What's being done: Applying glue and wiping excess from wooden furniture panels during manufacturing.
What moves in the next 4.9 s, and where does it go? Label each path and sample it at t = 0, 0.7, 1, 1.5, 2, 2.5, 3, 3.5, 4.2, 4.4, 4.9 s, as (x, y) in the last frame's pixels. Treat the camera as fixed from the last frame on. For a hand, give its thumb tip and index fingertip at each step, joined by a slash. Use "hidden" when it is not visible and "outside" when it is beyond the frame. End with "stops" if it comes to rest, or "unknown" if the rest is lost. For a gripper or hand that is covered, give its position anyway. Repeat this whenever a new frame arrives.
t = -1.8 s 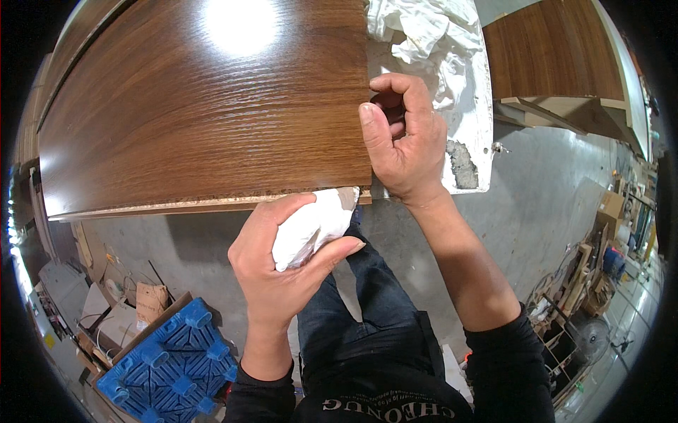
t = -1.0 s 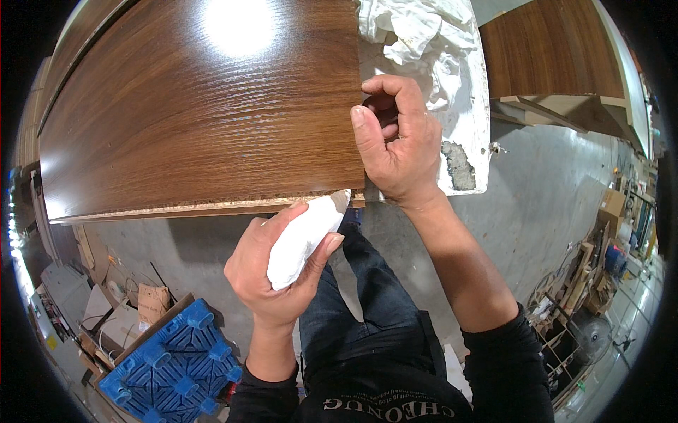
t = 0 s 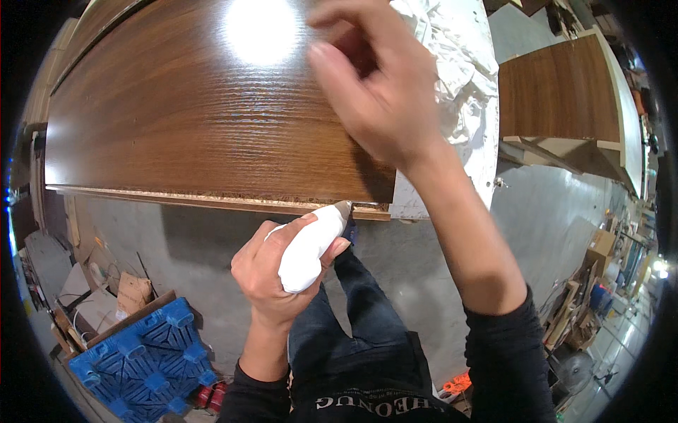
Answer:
white glue squeeze bag with brown tip: (311, 245) (271, 239) (254, 237) (216, 234) (187, 230) (165, 221) (150, 219) (128, 217) (103, 209) (99, 210) (88, 209)
left hand: (343, 240)/(308, 219) (303, 231)/(269, 213) (287, 228)/(256, 213) (234, 218)/(219, 220) (195, 213)/(190, 220) (168, 206)/(167, 212) (152, 205)/(151, 211) (128, 203)/(128, 209) (102, 198)/(104, 202) (98, 199)/(99, 204) (87, 198)/(90, 206)
right hand: (321, 53)/(320, 29) (262, 26)/(274, 18) (265, 26)/(280, 20) (272, 21)/(290, 18) (283, 18)/(301, 14) (292, 15)/(309, 13) (300, 14)/(315, 12) (319, 17)/(335, 18) (339, 18)/(353, 20) (347, 21)/(363, 23) (176, 54)/(173, 49)

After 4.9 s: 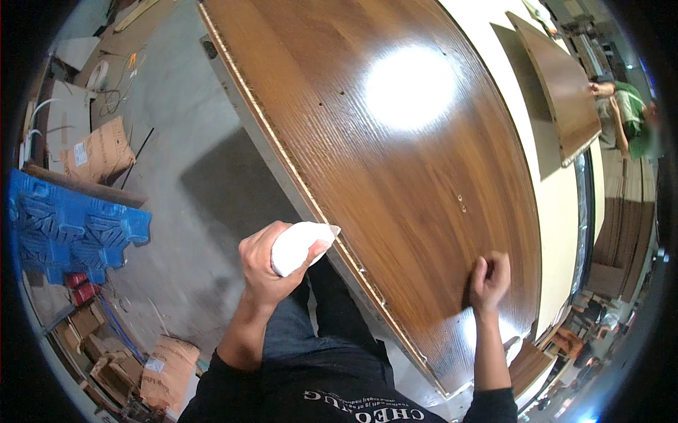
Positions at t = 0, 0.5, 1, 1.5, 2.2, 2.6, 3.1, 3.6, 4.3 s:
white glue squeeze bag with brown tip: (302, 244) (270, 202) (242, 145) (217, 99) (202, 64) (199, 47) (187, 30) (263, 123) (466, 359)
left hand: (323, 243)/(301, 236) (292, 199)/(269, 193) (262, 140)/(241, 138) (234, 91)/(219, 94) (216, 55)/(205, 62) (211, 37)/(203, 45) (183, 24)/(185, 29) (174, 95)/(170, 86) (489, 351)/(500, 322)
right hand: (482, 261)/(486, 260) (314, 83)/(331, 38) (320, 29)/outside (335, 34)/(352, 9) (346, 43)/(356, 17) (352, 47)/(359, 20) (350, 42)/(358, 17) (254, 77)/(284, 52) (449, 366)/(488, 350)

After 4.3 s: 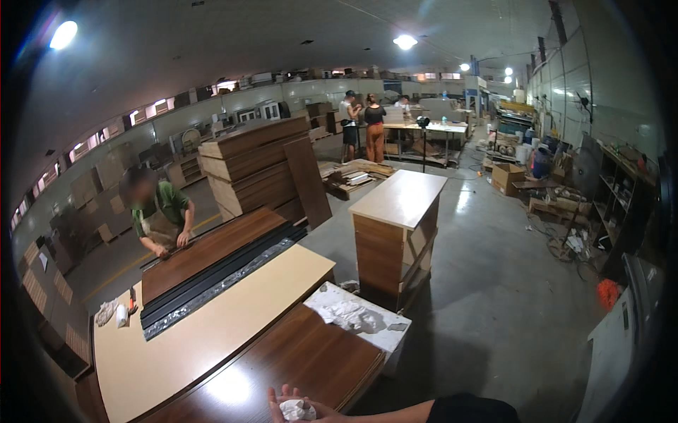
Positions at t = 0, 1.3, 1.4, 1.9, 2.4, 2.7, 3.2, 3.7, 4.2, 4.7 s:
white glue squeeze bag with brown tip: (298, 409) outside outside outside outside (340, 382) (371, 328) (385, 415) outside outside
left hand: (278, 405)/(275, 389) outside outside outside outside (349, 387)/(335, 377) (382, 327)/(355, 321) (391, 419)/(362, 410) outside outside
right hand: outside/(280, 403) outside/(299, 418) (321, 422)/(301, 413) outside outside/(305, 420) (355, 385)/(338, 367) (427, 352)/(393, 338) (406, 305)/(400, 306) (409, 355)/(402, 359) (410, 349)/(400, 354)

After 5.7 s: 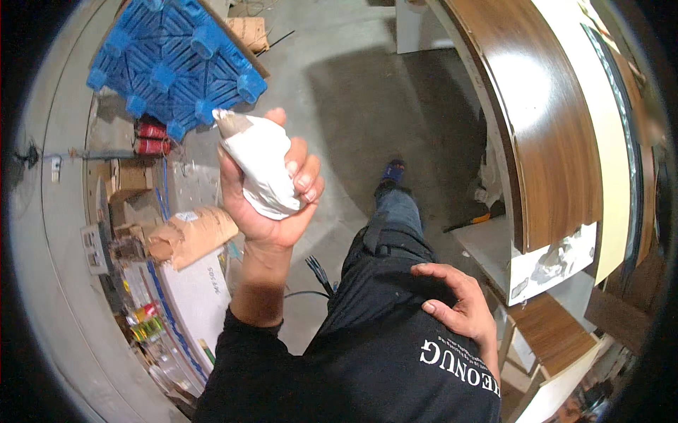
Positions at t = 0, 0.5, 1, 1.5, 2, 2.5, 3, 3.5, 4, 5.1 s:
white glue squeeze bag with brown tip: (261, 164) (260, 151) (302, 171) (458, 210) (515, 222) (525, 234) (525, 230) (529, 231) (529, 229) (526, 209)
left hand: (206, 155)/(277, 109) (207, 145)/(281, 95) (252, 155)/(342, 132) (460, 208)/(476, 191) (522, 230)/(517, 209) (517, 250)/(533, 225) (519, 243)/(532, 225) (522, 244)/(535, 233) (523, 241)/(534, 232) (521, 220)/(533, 210)
right hand: (424, 307)/(421, 270) (452, 302)/(447, 280) (467, 301)/(464, 284) (503, 276)/(509, 266) (571, 184)/(574, 178) (581, 164)/(585, 161) (580, 160)/(582, 158) (582, 161)/(584, 159) (582, 161)/(580, 163) (581, 162)/(576, 167)

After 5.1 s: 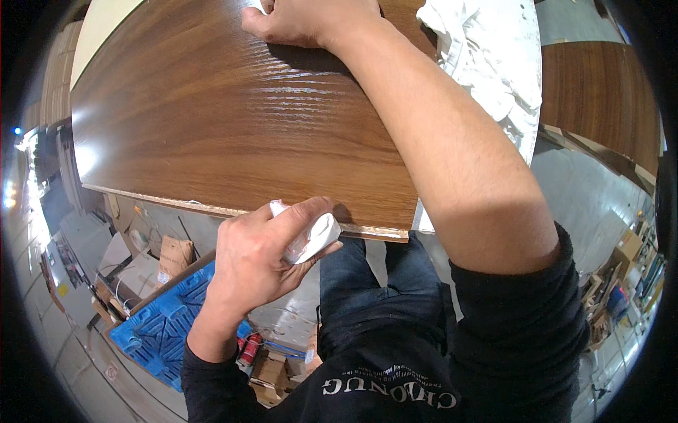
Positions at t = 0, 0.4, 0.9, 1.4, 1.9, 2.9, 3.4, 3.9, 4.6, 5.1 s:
white glue squeeze bag with brown tip: (312, 235) (296, 231) (273, 225) (280, 216) (283, 219) (239, 194) (197, 207) (225, 195) (213, 196) (182, 192)
left hand: (332, 245)/(327, 203) (317, 240)/(306, 201) (294, 232)/(281, 195) (277, 228)/(281, 190) (262, 227)/(284, 195) (245, 204)/(234, 183) (205, 212)/(202, 175) (241, 200)/(230, 175) (228, 200)/(211, 183) (196, 193)/(180, 181)
right hand: (256, 7)/(283, 8) (264, 6)/(290, 10) (271, 5)/(300, 8) (270, 4)/(299, 3) (271, 5)/(301, 4) outside outside/(340, 8) outside/(333, 6) (318, 0)/(344, 9) outside/(348, 6)

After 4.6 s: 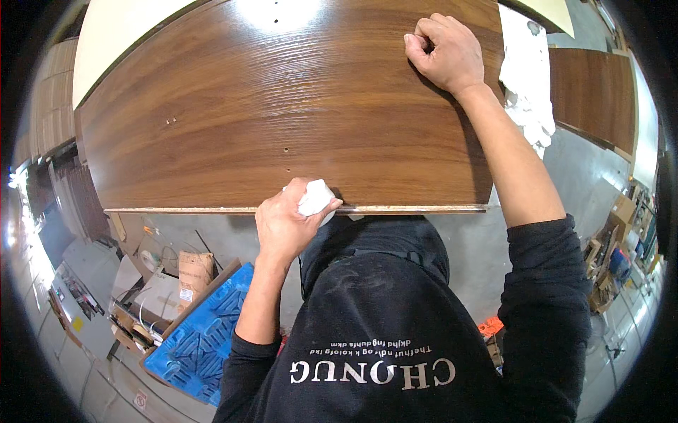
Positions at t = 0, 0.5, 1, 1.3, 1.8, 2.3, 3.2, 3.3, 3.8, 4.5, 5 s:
white glue squeeze bag with brown tip: (317, 200) (277, 200) (238, 201) (225, 199) (208, 198) (185, 198) (157, 205) (156, 204) (139, 197) (124, 199) (118, 199)
left hand: (335, 202)/(312, 189) (295, 200)/(271, 190) (255, 198)/(231, 195) (241, 196)/(219, 192) (224, 197)/(205, 193) (195, 199)/(180, 196) (166, 202)/(155, 202) (164, 202)/(154, 201) (147, 196)/(138, 195) (130, 196)/(124, 198) (122, 196)/(117, 196)
right hand: (410, 36)/(429, 47) (413, 36)/(432, 45) (422, 34)/(440, 42) (422, 24)/(438, 36) (350, 59)/(365, 70) (368, 57)/(382, 68) (268, 83)/(278, 92) (251, 90)/(261, 98) (178, 116)/(184, 120) (188, 109)/(193, 115) (188, 108)/(193, 115)

